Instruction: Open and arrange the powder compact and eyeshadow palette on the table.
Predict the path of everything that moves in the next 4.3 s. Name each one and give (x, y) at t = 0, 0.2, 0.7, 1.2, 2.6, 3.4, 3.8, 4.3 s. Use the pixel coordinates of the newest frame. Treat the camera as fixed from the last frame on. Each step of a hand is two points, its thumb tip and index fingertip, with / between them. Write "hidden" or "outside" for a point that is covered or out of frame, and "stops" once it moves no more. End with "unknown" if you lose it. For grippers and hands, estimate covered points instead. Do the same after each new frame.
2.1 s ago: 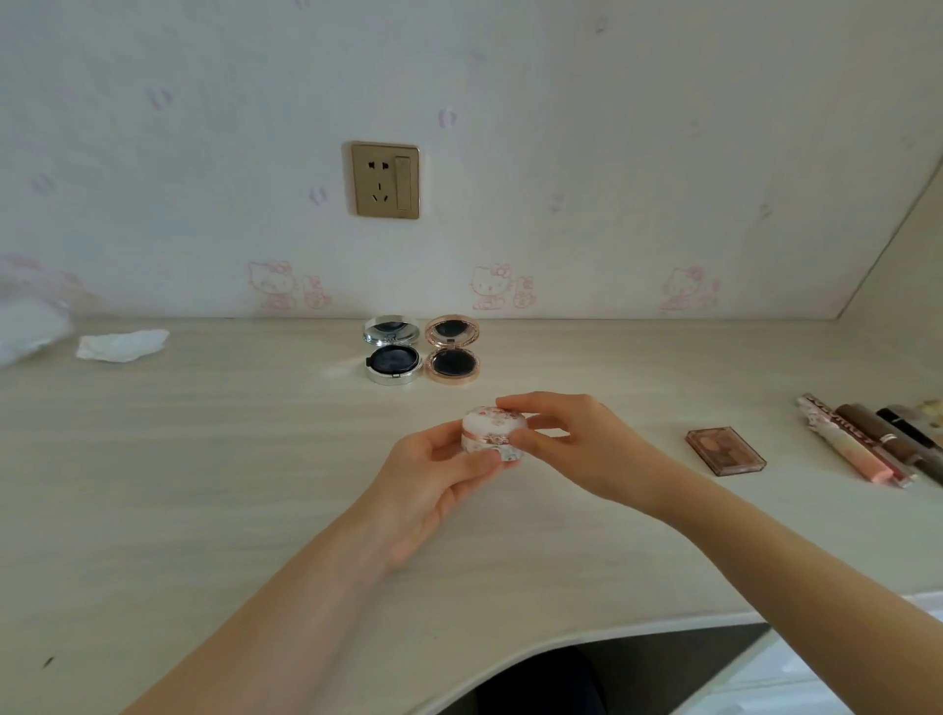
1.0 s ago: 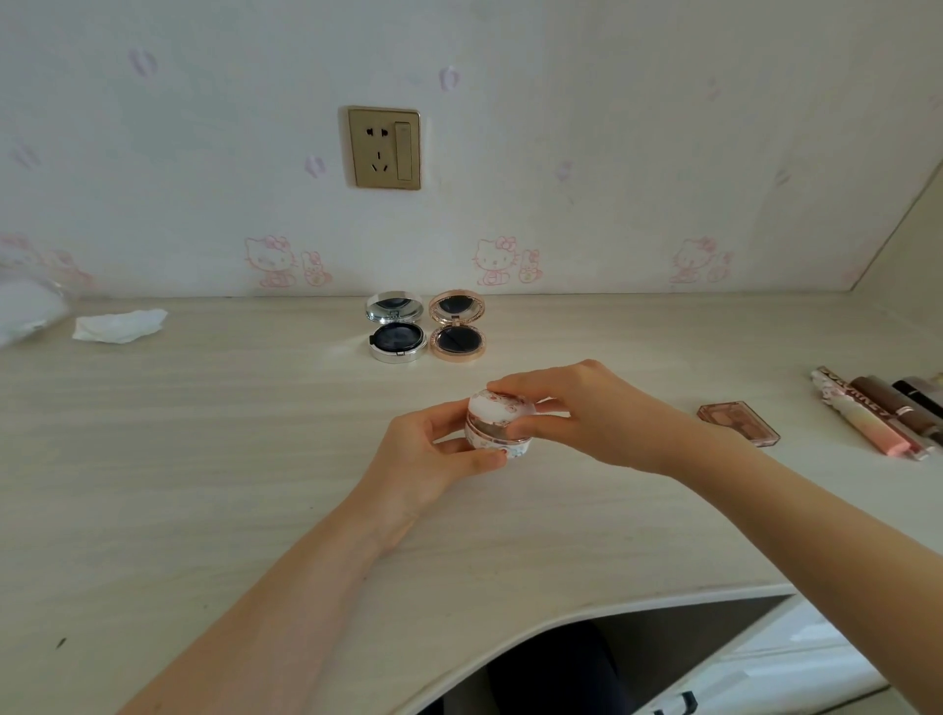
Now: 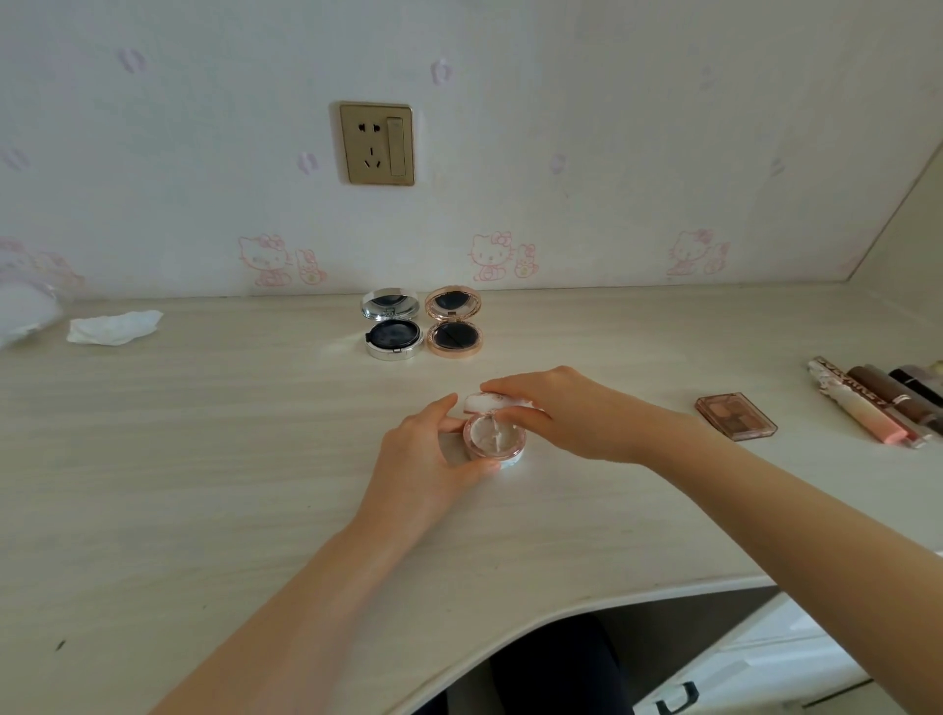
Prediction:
white round floral powder compact: (495, 435) (494, 434) (494, 434) (494, 432) (527, 352) (510, 325) stops
left hand: (506, 461)/(456, 385) (501, 461)/(455, 386) (498, 463)/(455, 388) (499, 460)/(454, 390) (520, 380)/(507, 347) (509, 349)/(487, 339) (504, 350)/(487, 338) (545, 362)/(536, 340)
right hand: (494, 406)/(479, 401) (496, 395)/(478, 386) (495, 386)/(480, 381) (527, 413)/(530, 365) (528, 369)/(530, 349) (517, 342)/(521, 316) (515, 342)/(522, 318) (613, 358)/(615, 325)

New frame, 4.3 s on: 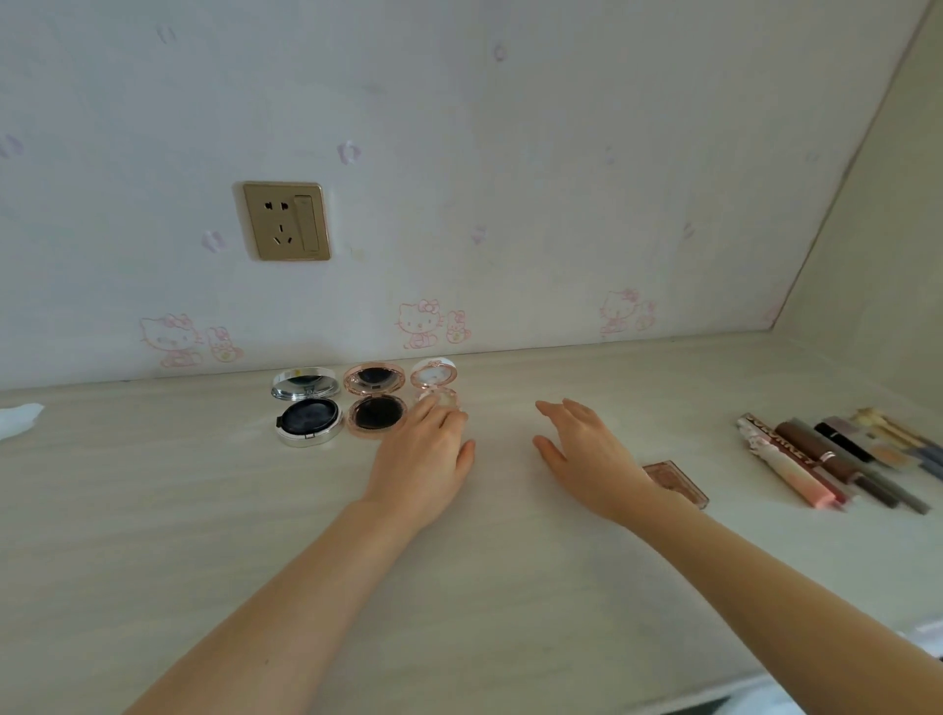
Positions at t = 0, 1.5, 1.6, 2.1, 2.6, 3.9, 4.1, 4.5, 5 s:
brown four-shade eyeshadow palette: (676, 482) (666, 491) (656, 490) (535, 492) (393, 526) (345, 537) (341, 537) (347, 535) (347, 530)
left hand: (468, 440)/(460, 416) (652, 507)/(645, 462) (640, 501)/(634, 459) (521, 492)/(518, 472) (363, 514)/(383, 511) (320, 513)/(361, 513) (318, 507)/(365, 510) (317, 503)/(364, 510) (296, 517)/(299, 509)
right hand: (539, 432)/(541, 395) (691, 501)/(696, 497) (678, 499)/(689, 485) (561, 498)/(558, 469) (422, 529)/(407, 484) (345, 563)/(348, 496) (359, 505)/(347, 482) (398, 467)/(363, 460) (384, 469)/(356, 471)

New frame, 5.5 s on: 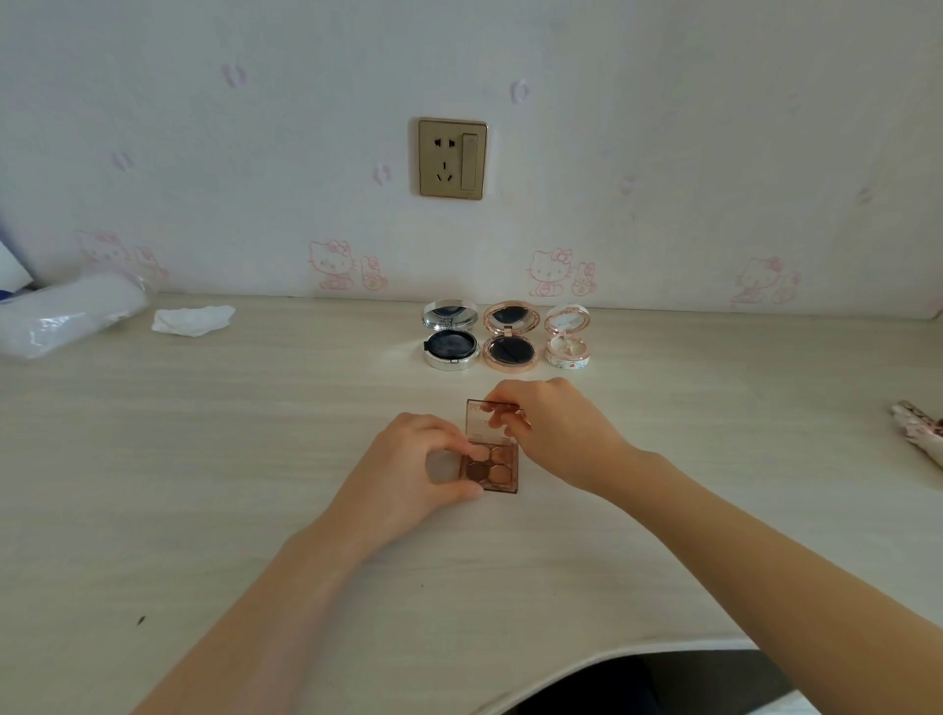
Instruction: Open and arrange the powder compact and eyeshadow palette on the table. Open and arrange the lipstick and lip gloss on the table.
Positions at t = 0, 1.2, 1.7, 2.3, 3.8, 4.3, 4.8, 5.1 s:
brown four-shade eyeshadow palette: (491, 464) (487, 463) (462, 419) (452, 393) stops
left hand: (485, 492)/(483, 449) (470, 485)/(469, 440) (448, 434)/(443, 397) (439, 404)/(437, 378) (823, 479)/(827, 447) (942, 442)/outside outside outside
right hand: (505, 408)/(482, 408) (502, 478)/(511, 417) (478, 428)/(479, 384) (469, 404)/(468, 372) (942, 500)/(942, 451) outside outside outside

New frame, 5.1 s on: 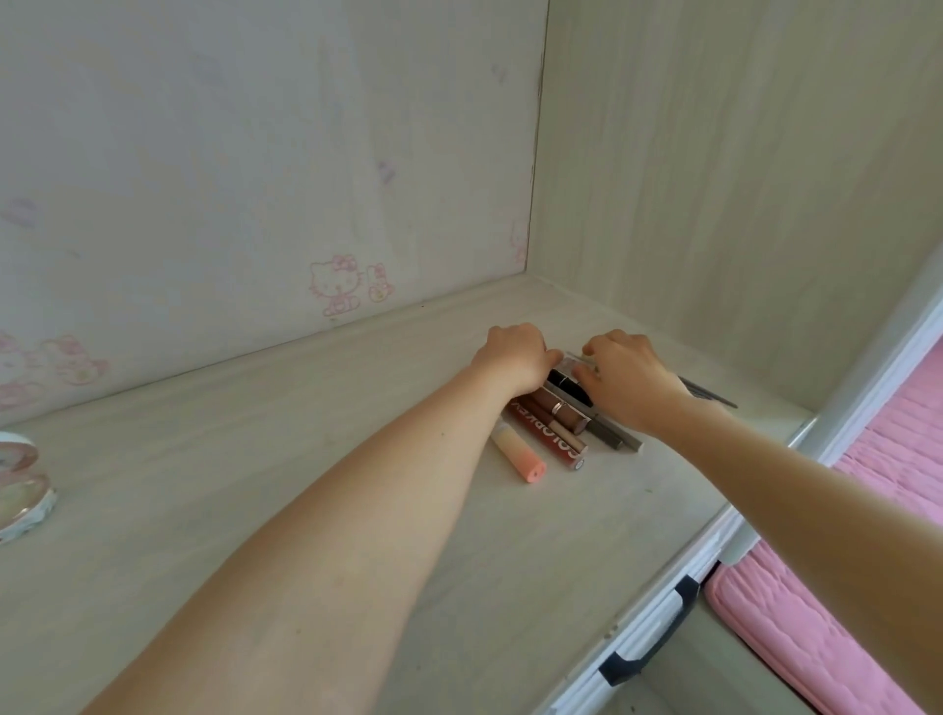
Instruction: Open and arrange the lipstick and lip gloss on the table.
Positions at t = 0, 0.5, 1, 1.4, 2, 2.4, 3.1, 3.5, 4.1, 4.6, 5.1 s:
mauve single eyeshadow in clear case: (572, 363) (577, 358) (564, 334) (414, 379) outside outside outside outside outside outside outside
left hand: (557, 349)/(539, 365) (565, 350)/(555, 350) (553, 325)/(548, 319) (395, 366)/(396, 359) outside outside outside outside outside outside outside
right hand: (581, 363)/(591, 356) (574, 365)/(593, 347) (556, 331)/(574, 315) (406, 373)/(427, 342) outside outside outside outside outside outside outside

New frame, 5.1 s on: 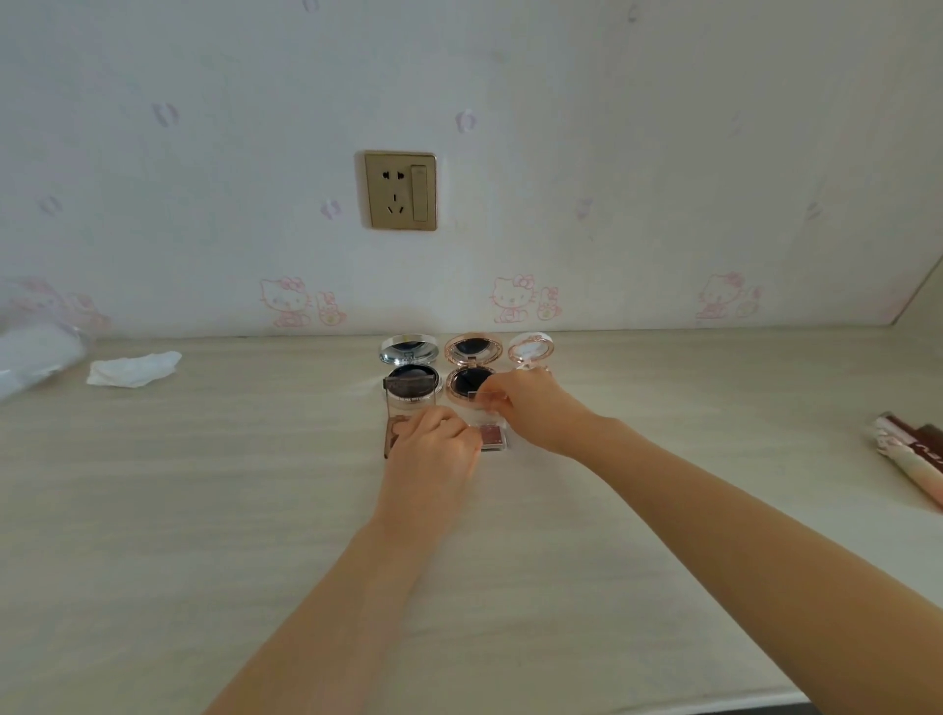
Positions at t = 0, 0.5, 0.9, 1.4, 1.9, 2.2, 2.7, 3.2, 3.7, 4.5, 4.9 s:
orange single eyeshadow in clear case: outside outside outside outside outside outside outside outside outside outside (938, 479)
left hand: (460, 460)/(466, 460) (468, 448)/(469, 453) (469, 452)/(468, 450) (474, 456)/(473, 443) (634, 472)/(637, 453) (813, 499)/(776, 499) outside outside outside outside (914, 467)/(902, 452)
right hand: (495, 396)/(481, 399) (510, 399)/(497, 372) (509, 451)/(505, 431) (518, 454)/(516, 423) (689, 482)/(683, 440) (855, 517)/(847, 474) outside outside outside outside outside

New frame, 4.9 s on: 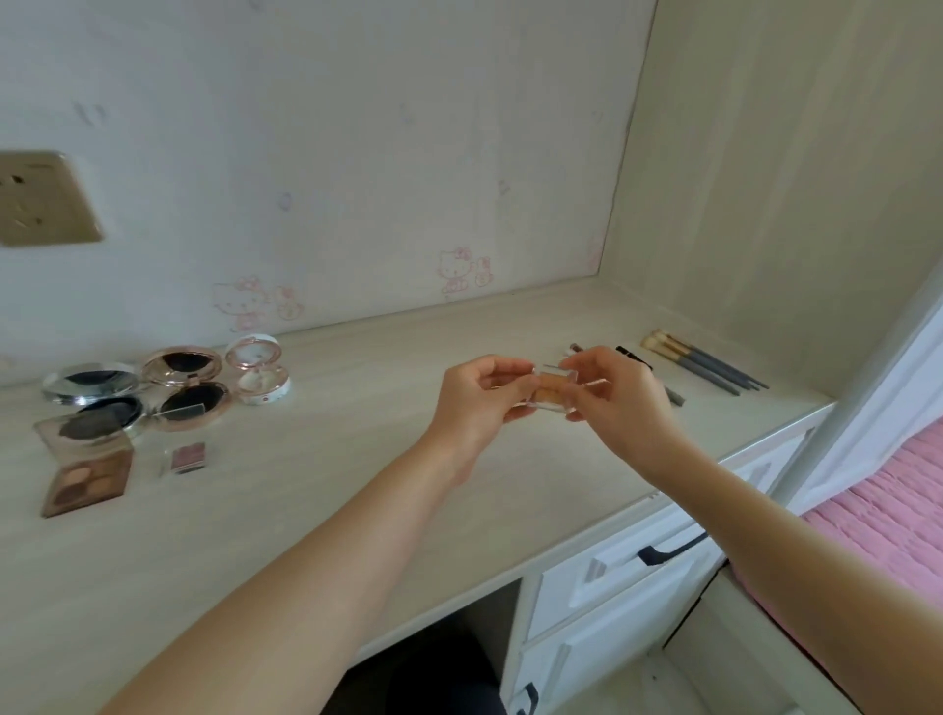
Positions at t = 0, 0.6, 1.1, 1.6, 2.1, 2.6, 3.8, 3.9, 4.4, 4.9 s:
orange single eyeshadow in clear case: (553, 389) (285, 458) (204, 485) (204, 487) (206, 488) (207, 480) (206, 493) (215, 493) (274, 444) (273, 445)
left hand: (537, 384)/(532, 374) (264, 450)/(272, 439) (177, 474)/(223, 470) (178, 483)/(221, 474) (186, 487)/(220, 464) (218, 510)/(206, 449) (184, 478)/(228, 473) (186, 476)/(234, 471) (258, 466)/(266, 445) (257, 470)/(257, 468)
right hand: (554, 381)/(561, 366) (282, 487)/(291, 429) (197, 512)/(210, 446) (192, 513)/(188, 457) (194, 524)/(194, 459) (202, 465)/(206, 487) (235, 451)/(225, 453) (245, 447)/(234, 448) (285, 402)/(280, 408) (266, 408)/(279, 419)

